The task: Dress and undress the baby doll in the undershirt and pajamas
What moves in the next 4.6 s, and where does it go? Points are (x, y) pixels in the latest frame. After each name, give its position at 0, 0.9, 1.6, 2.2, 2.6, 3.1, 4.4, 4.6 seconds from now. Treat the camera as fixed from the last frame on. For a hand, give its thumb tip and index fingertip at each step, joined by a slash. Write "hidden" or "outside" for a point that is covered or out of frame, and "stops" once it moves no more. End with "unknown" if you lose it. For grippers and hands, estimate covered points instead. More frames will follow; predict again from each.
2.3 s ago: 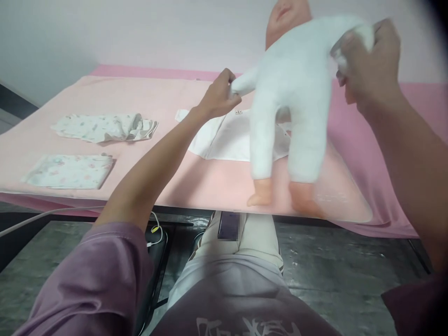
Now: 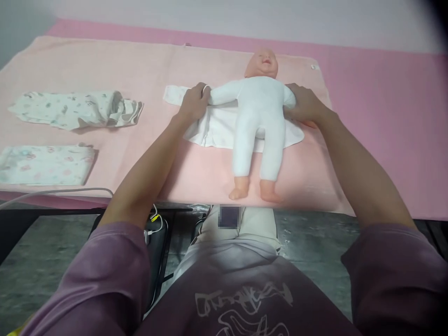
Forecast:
baby doll: (260, 112) (241, 113) (239, 118) (227, 117) (235, 113) (232, 116) stops
white patterned baby shirt: (223, 125) (271, 132) (265, 130) (264, 118) (264, 121) (263, 109) (244, 102) (254, 92)
right hand: (285, 108)/(285, 91) (260, 113)/(269, 96) (267, 120)/(272, 120) (291, 100)/(297, 106) (262, 107)/(268, 114) (269, 118)/(271, 107) (247, 134)/(258, 117) (244, 141)/(244, 141)

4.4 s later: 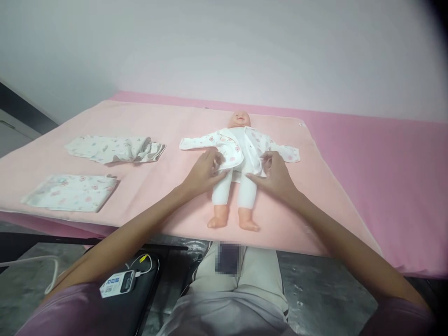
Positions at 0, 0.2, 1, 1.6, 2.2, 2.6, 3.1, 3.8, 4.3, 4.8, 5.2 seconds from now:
white patterned baby shirt: (246, 151) (254, 146) (246, 152) (239, 151) (244, 153) (252, 151) (266, 157) (271, 155) stops
left hand: (228, 169)/(226, 162) (224, 175)/(224, 178) (229, 128)/(229, 124) (240, 131)/(236, 117) (243, 127)/(235, 130) (228, 121)/(224, 129) (214, 131)/(208, 127) (178, 171)/(173, 173) (199, 254)/(201, 250) unknown
right hand: (249, 173)/(258, 161) (246, 180)/(246, 179) (247, 136)/(246, 138) (246, 150)/(246, 153) (244, 130)/(251, 137) (251, 131)/(260, 138) (273, 149)/(286, 155) (289, 183)/(295, 175) (264, 262)/(262, 265) (237, 245)/(234, 243) (238, 255)/(235, 248)

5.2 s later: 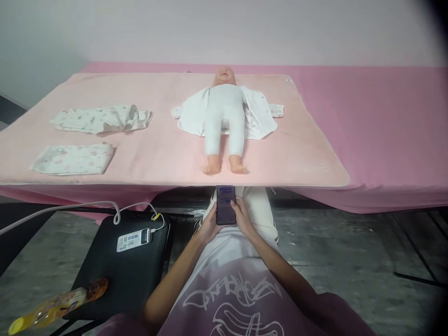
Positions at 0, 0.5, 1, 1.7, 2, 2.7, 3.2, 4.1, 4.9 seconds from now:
left hand: (217, 201)/(227, 198) (221, 198)/(227, 194) (223, 200)/(227, 191) (225, 195)/(227, 191) stops
right hand: (232, 200)/(230, 198) (231, 203)/(232, 191) (233, 200)/(233, 190) (234, 201)/(234, 188) (233, 202)/(234, 187) (233, 203)/(234, 187) (226, 209)/(234, 187) (236, 195)/(233, 193) (239, 190)/(235, 194)

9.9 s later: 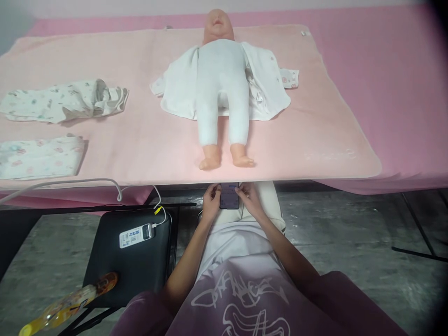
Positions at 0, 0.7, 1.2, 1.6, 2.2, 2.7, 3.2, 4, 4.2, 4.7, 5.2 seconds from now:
left hand: (221, 186)/(222, 185) (221, 185)/(222, 185) (219, 187)/(220, 185) (208, 202)/(210, 200) (211, 201)/(213, 199) (214, 200)/(216, 197) (217, 192)/(220, 186) (224, 194)/(223, 181) stops
right hand: (236, 188)/(241, 188) (238, 189)/(241, 189) (243, 191)/(244, 187) (253, 194)/(251, 195) (251, 194)/(249, 196) (252, 196)/(251, 198) (246, 191)/(245, 197) (234, 193)/(237, 182) (234, 196)/(237, 180) (238, 195)/(236, 181) (237, 195)/(236, 182)

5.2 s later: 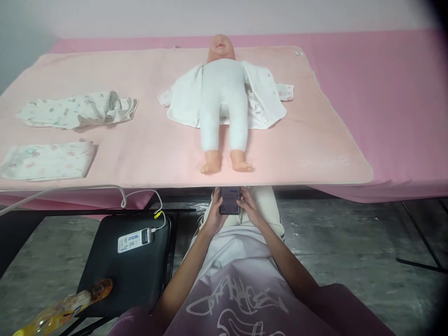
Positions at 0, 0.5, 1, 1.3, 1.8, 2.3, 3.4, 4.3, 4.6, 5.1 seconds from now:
left hand: (222, 196)/(224, 187) (230, 204)/(224, 187) (227, 200)/(224, 186) (223, 195)/(223, 187) (226, 199)/(223, 187) (222, 196)/(223, 187) (222, 197)/(223, 187) (227, 204)/(224, 188) (227, 204)/(224, 188) (220, 195)/(222, 187)

